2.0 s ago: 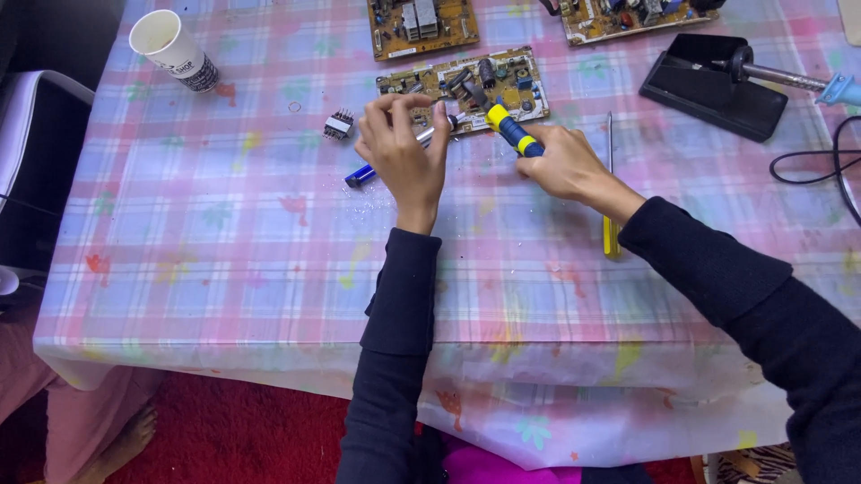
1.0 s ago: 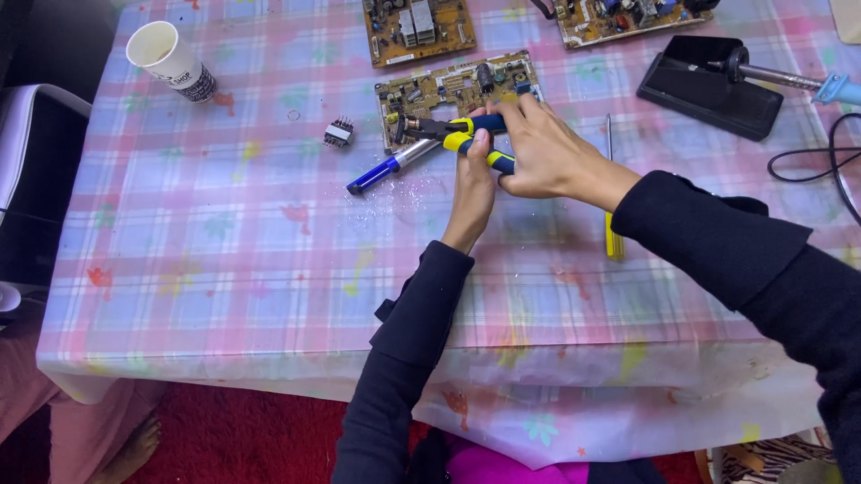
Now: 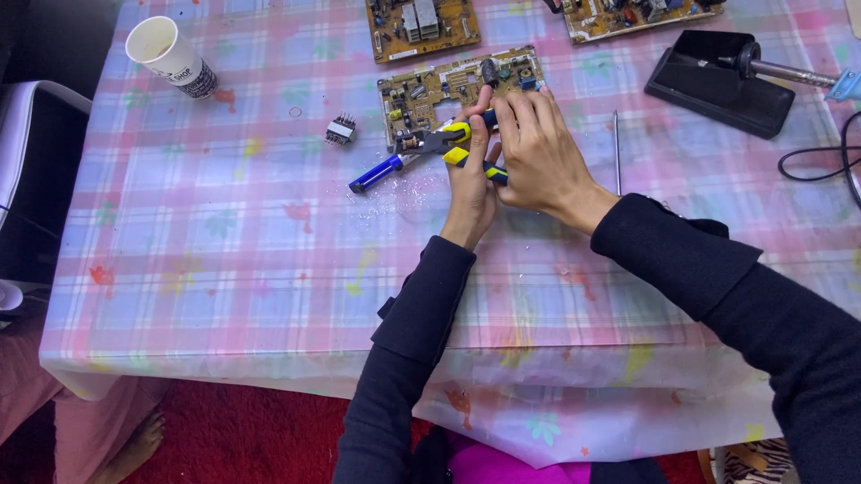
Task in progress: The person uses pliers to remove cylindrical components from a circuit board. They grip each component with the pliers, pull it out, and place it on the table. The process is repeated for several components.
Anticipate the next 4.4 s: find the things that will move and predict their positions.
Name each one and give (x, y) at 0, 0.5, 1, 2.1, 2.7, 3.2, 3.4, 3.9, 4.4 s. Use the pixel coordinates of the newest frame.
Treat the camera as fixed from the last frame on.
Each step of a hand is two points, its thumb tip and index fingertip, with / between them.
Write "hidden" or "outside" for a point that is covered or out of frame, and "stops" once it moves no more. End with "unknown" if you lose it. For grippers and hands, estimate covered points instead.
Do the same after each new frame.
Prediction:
blue and yellow pliers: (455, 142) (466, 123) (481, 125) (480, 128) (481, 128) (500, 127) (532, 115) (534, 123) (561, 95)
small copper coil component: (408, 141) (416, 111) (434, 115) (438, 113) (438, 111) (456, 96) (491, 73) (490, 79) (478, 95)
left hand: (481, 109)/(478, 96) (505, 111)/(493, 101) (517, 102)/(509, 104) (517, 101)/(513, 105) (517, 102)/(511, 103) (530, 105)/(534, 107) (481, 95)/(472, 96) (500, 110)/(478, 83) (486, 102)/(451, 86)
right hand: (504, 171)/(494, 99) (507, 166)/(509, 101) (525, 163)/(527, 111) (521, 163)/(528, 116) (518, 164)/(528, 116) (510, 168)/(524, 129) (543, 172)/(549, 119) (565, 175)/(544, 161) (587, 129)/(561, 124)

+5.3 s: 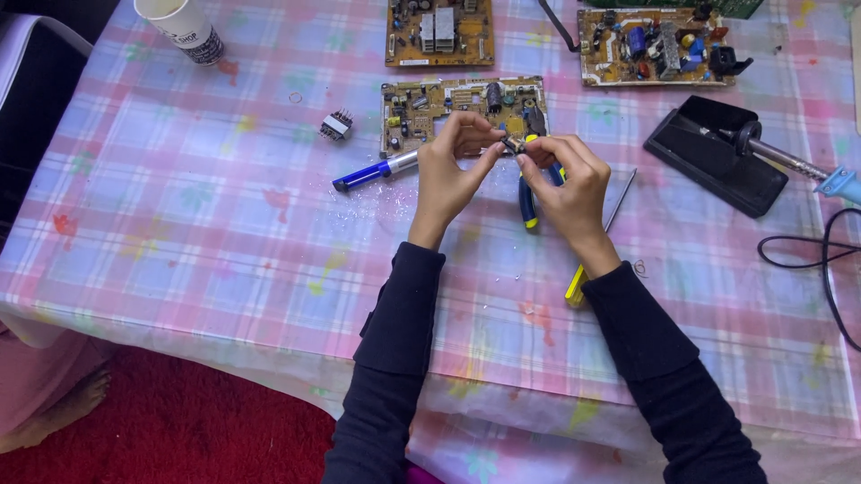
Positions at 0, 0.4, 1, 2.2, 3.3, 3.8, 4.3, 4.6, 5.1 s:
blue and yellow pliers: (534, 142) (534, 142) (534, 142) (604, 118) (515, 165) (505, 168) (511, 159) (519, 154) (514, 160)
small copper coil component: (513, 144) (513, 142) (522, 131) (476, 160) (457, 113) (471, 113) (481, 108) (495, 97) (487, 99)
left hand: (505, 145)/(490, 129) (508, 140)/(489, 129) (513, 142)/(492, 124) (477, 166)/(464, 148) (447, 121)/(445, 121) (462, 124)/(463, 122) (468, 124)/(469, 123) (468, 124)/(469, 117) (488, 130)/(472, 107)
right hand: (520, 153)/(529, 145) (527, 147)/(534, 142) (525, 151)/(538, 130) (581, 147)/(582, 153) (573, 165)/(520, 187) (545, 181)/(502, 190) (545, 177)/(506, 184) (538, 181)/(512, 186) (518, 195)/(506, 199)

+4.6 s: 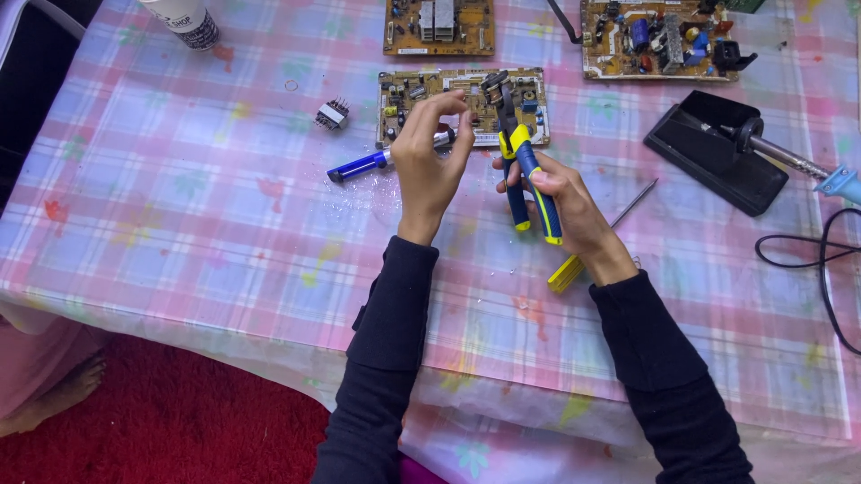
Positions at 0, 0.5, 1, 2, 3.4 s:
blue and yellow pliers: (517, 145) (511, 152) (520, 146) (505, 148) (492, 155)
small copper coil component: (494, 86) (485, 88) (498, 80) (472, 94) (472, 98)
left hand: (465, 113)/(466, 106) (486, 121)/(470, 96) (516, 138)/(513, 129) (479, 116)/(458, 84) (474, 113)/(456, 80)
right hand: (535, 174)/(509, 179) (515, 188)/(502, 192) (514, 193)/(551, 144) (520, 211)/(512, 159) (534, 231)/(517, 200)

